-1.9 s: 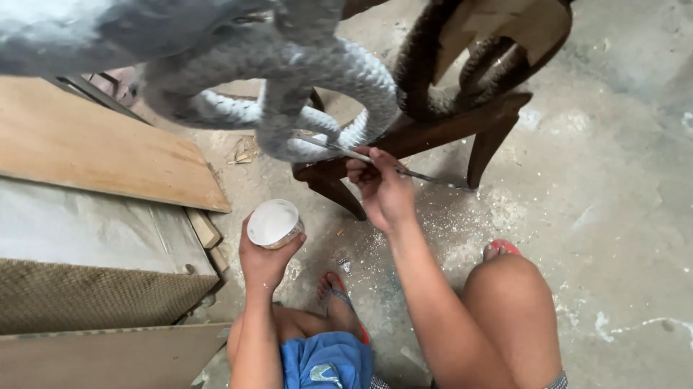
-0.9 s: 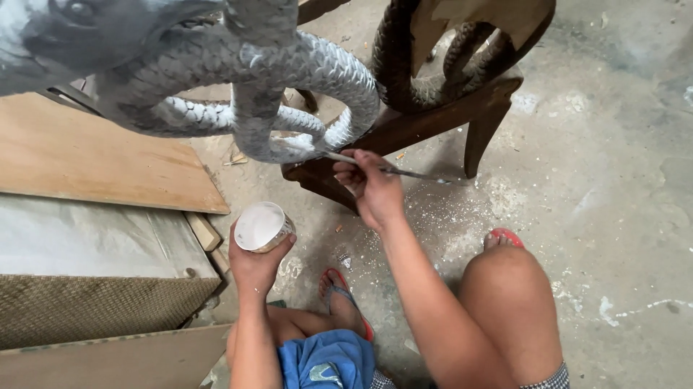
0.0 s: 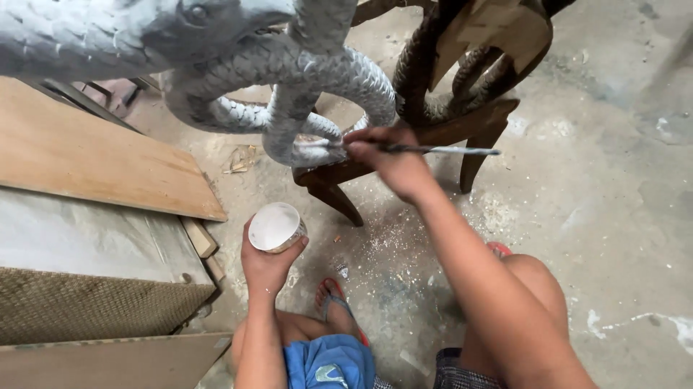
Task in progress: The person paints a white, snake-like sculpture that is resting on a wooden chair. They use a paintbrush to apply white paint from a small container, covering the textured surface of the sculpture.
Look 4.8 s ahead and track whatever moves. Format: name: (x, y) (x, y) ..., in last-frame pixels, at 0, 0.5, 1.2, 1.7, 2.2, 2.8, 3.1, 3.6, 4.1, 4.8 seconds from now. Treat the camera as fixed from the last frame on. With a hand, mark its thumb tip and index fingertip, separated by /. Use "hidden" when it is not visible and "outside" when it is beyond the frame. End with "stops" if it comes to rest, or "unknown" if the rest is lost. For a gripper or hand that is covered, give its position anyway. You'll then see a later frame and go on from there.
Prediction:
small cup of white paint: (276, 228) (280, 229) (282, 229) (281, 231) (323, 236) (327, 236) (320, 232) (319, 231) (308, 235) (309, 234)
long thin paintbrush: (403, 148) (400, 155) (407, 161) (398, 173) (390, 180) (391, 162) (405, 155) (416, 149) (411, 153) (398, 152)
left hand: (307, 243)/(263, 216) (311, 244)/(267, 215) (313, 245)/(268, 215) (310, 247)/(266, 216) (341, 253)/(309, 215) (344, 257)/(311, 217) (338, 254)/(306, 217) (336, 253)/(303, 217) (334, 252)/(294, 216) (333, 249)/(296, 214)
right hand: (347, 148)/(340, 138) (352, 149)/(348, 140) (354, 154)/(350, 144) (363, 163)/(357, 155) (336, 214)/(336, 214) (343, 198)/(348, 204) (368, 173)/(370, 183) (376, 166)/(378, 176) (378, 141)/(369, 142) (354, 144)/(345, 144)

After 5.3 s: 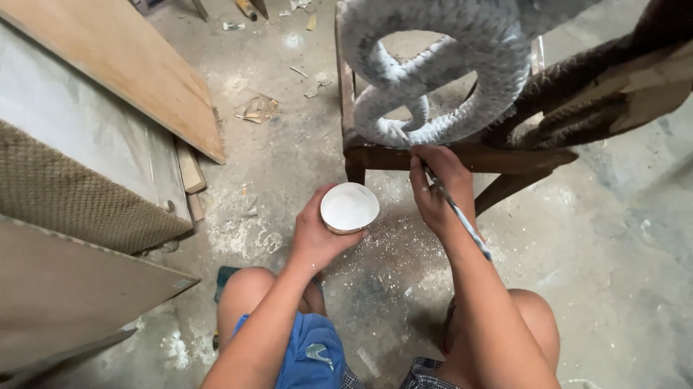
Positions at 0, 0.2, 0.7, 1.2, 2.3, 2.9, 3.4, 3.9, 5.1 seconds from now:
long thin paintbrush: (449, 200) (438, 190) (481, 174) (489, 175) (472, 181) (468, 193) (462, 191) (474, 185) (472, 177)
right hand: (416, 157)/(409, 148) (412, 160)/(404, 150) (435, 145)/(425, 136) (445, 153)/(436, 142) (435, 159)/(423, 149) (433, 173)/(425, 162) (429, 168)/(419, 158) (437, 158)/(428, 149) (431, 149)/(424, 139)

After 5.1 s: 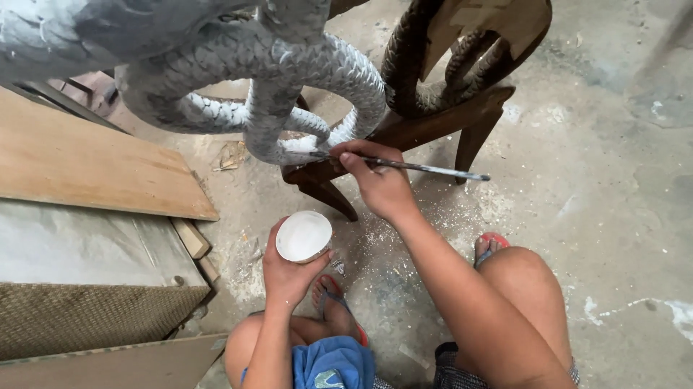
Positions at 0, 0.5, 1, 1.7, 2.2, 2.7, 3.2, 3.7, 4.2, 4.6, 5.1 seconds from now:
small cup of white paint: (303, 238) (302, 239) (301, 238) (310, 249) (317, 279) (316, 256) (348, 250) (347, 251) (330, 245) (320, 241) (321, 240)
long thin paintbrush: (392, 164) (388, 156) (392, 152) (423, 175) (349, 219) (416, 187) (424, 232) (425, 210) (441, 166) (464, 163) (397, 171)
left hand: (334, 254)/(290, 217) (333, 254)/(288, 217) (332, 255)/(287, 218) (334, 272)/(299, 231) (334, 314)/(312, 249) (329, 284)/(302, 234) (357, 274)/(335, 229) (354, 277)/(332, 230) (344, 269)/(312, 226) (333, 267)/(304, 223) (334, 265)/(306, 223)
right hand: (339, 155)/(329, 149) (341, 150)/(332, 143) (364, 144)/(350, 138) (375, 212)/(380, 211) (374, 261)/(381, 255) (354, 226)/(361, 224) (353, 250)/(355, 249) (371, 222)/(374, 229) (405, 163)/(414, 186) (405, 150)/(403, 156) (340, 155)/(341, 154)

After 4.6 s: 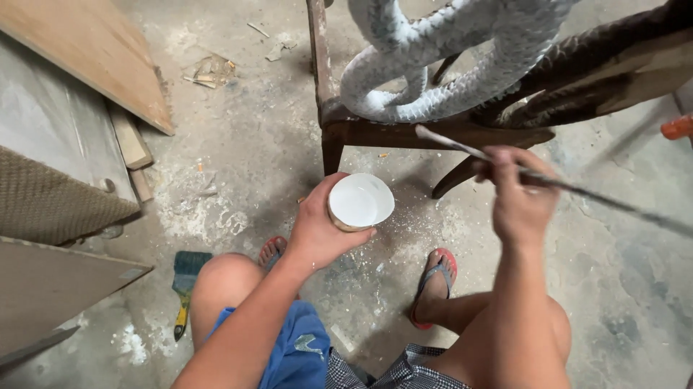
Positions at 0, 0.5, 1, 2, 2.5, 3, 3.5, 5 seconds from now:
small cup of white paint: (360, 202) (362, 202) (357, 202) (353, 197) (348, 203) (360, 207) (344, 199) (334, 196)
long thin paintbrush: (552, 182) (489, 164) (497, 153) (426, 182) (444, 179) (522, 210) (510, 213) (448, 146)
left hand: (367, 232)/(347, 178) (369, 231)/(350, 178) (365, 233)/(344, 179) (358, 229)/(337, 169) (355, 234)/(333, 172) (359, 237)/(346, 179) (351, 231)/(329, 171) (345, 227)/(318, 168)
right hand: (498, 148)/(487, 152) (439, 124)/(430, 124) (448, 120)/(437, 122) (409, 155)/(403, 144) (416, 149)/(407, 139) (404, 207)/(398, 202) (447, 205)/(435, 208) (424, 124)/(422, 126)

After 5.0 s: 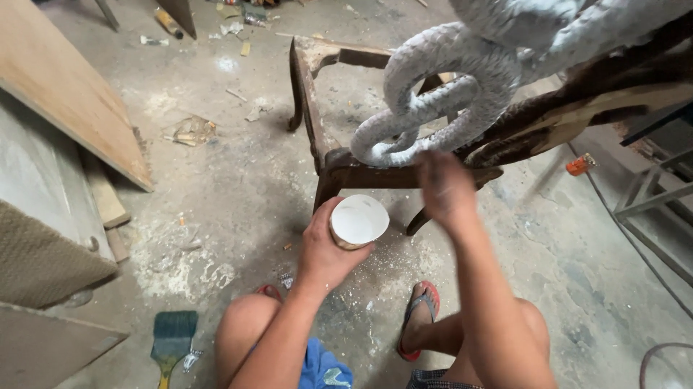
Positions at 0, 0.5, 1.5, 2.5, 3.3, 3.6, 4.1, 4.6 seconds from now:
long thin paintbrush: (439, 178) (454, 146) (465, 164) (448, 165) (455, 178) (442, 203) (415, 212) (427, 218)
right hand: (419, 162)/(416, 165) (417, 135)/(422, 165) (435, 147)/(438, 150) (423, 146)/(416, 152) (420, 157)/(411, 164) (419, 178)/(410, 174) (412, 197)/(407, 183) (423, 199)/(416, 187)

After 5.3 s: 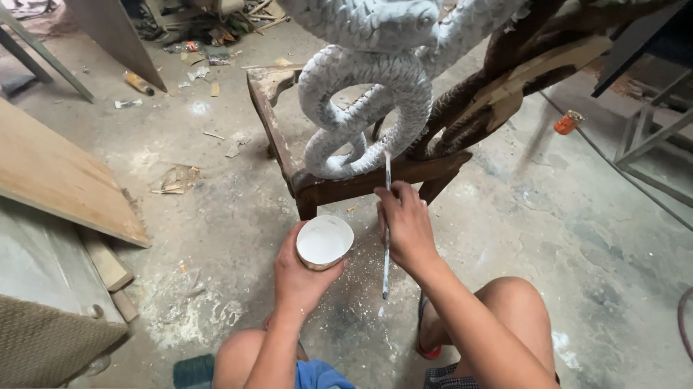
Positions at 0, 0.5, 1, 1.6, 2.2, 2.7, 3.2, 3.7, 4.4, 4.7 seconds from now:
long thin paintbrush: (387, 224) (384, 227) (375, 212) (372, 207) (373, 208) (376, 205) (373, 210) (378, 215) (381, 217) (431, 241)
right hand: (381, 206)/(377, 195) (380, 210)/(377, 201) (365, 194)/(369, 179) (363, 184)/(370, 174) (363, 185)/(372, 171) (366, 184)/(374, 172) (366, 184)/(374, 172) (369, 195)/(376, 181) (373, 204)/(377, 186) (408, 225)/(401, 212)

